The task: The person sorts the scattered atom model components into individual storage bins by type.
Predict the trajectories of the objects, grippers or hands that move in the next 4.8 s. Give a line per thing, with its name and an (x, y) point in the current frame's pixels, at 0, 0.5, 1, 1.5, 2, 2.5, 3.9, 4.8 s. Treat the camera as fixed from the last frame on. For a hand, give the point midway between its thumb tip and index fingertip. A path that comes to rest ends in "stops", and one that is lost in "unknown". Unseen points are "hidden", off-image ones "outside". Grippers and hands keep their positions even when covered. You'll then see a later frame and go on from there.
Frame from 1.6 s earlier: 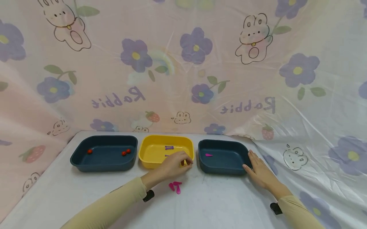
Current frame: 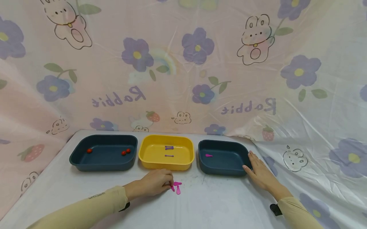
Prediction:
pink teardrop-shaped model piece: (172, 188) (172, 188) (172, 188) (171, 188) (174, 187) (188, 176) (211, 153) (208, 160)
left hand: (172, 190) (174, 190) (173, 191) (172, 191) (174, 187) (188, 178) (211, 154) (211, 155)

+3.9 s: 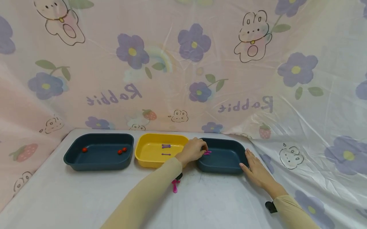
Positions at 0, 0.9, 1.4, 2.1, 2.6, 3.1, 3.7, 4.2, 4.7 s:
pink teardrop-shaped model piece: (208, 151) (205, 159) stops
left hand: (208, 153) (208, 154) (205, 154) (188, 168) (179, 184) (177, 186) stops

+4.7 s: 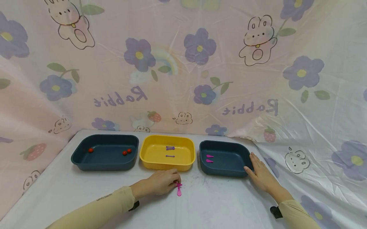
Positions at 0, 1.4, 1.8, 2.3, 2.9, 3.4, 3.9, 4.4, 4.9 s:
pink teardrop-shaped model piece: (179, 185) (199, 166) (208, 160) (216, 153) (219, 153) (219, 153) (219, 161) stops
left hand: (179, 187) (200, 170) (208, 163) (216, 155) (220, 155) (221, 155) (220, 155) (216, 160) (203, 171)

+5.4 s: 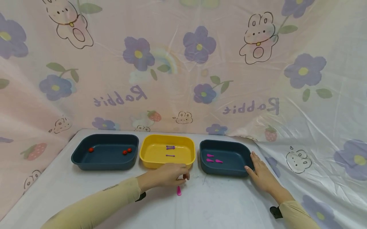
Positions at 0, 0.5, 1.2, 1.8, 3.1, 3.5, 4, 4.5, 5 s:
pink teardrop-shaped model piece: (179, 191) (179, 191) (181, 192) (181, 191) (210, 160) (220, 155) (222, 152) (222, 152) (219, 158)
left hand: (188, 183) (180, 190) (181, 193) (181, 192) (211, 162) (220, 157) (223, 153) stops

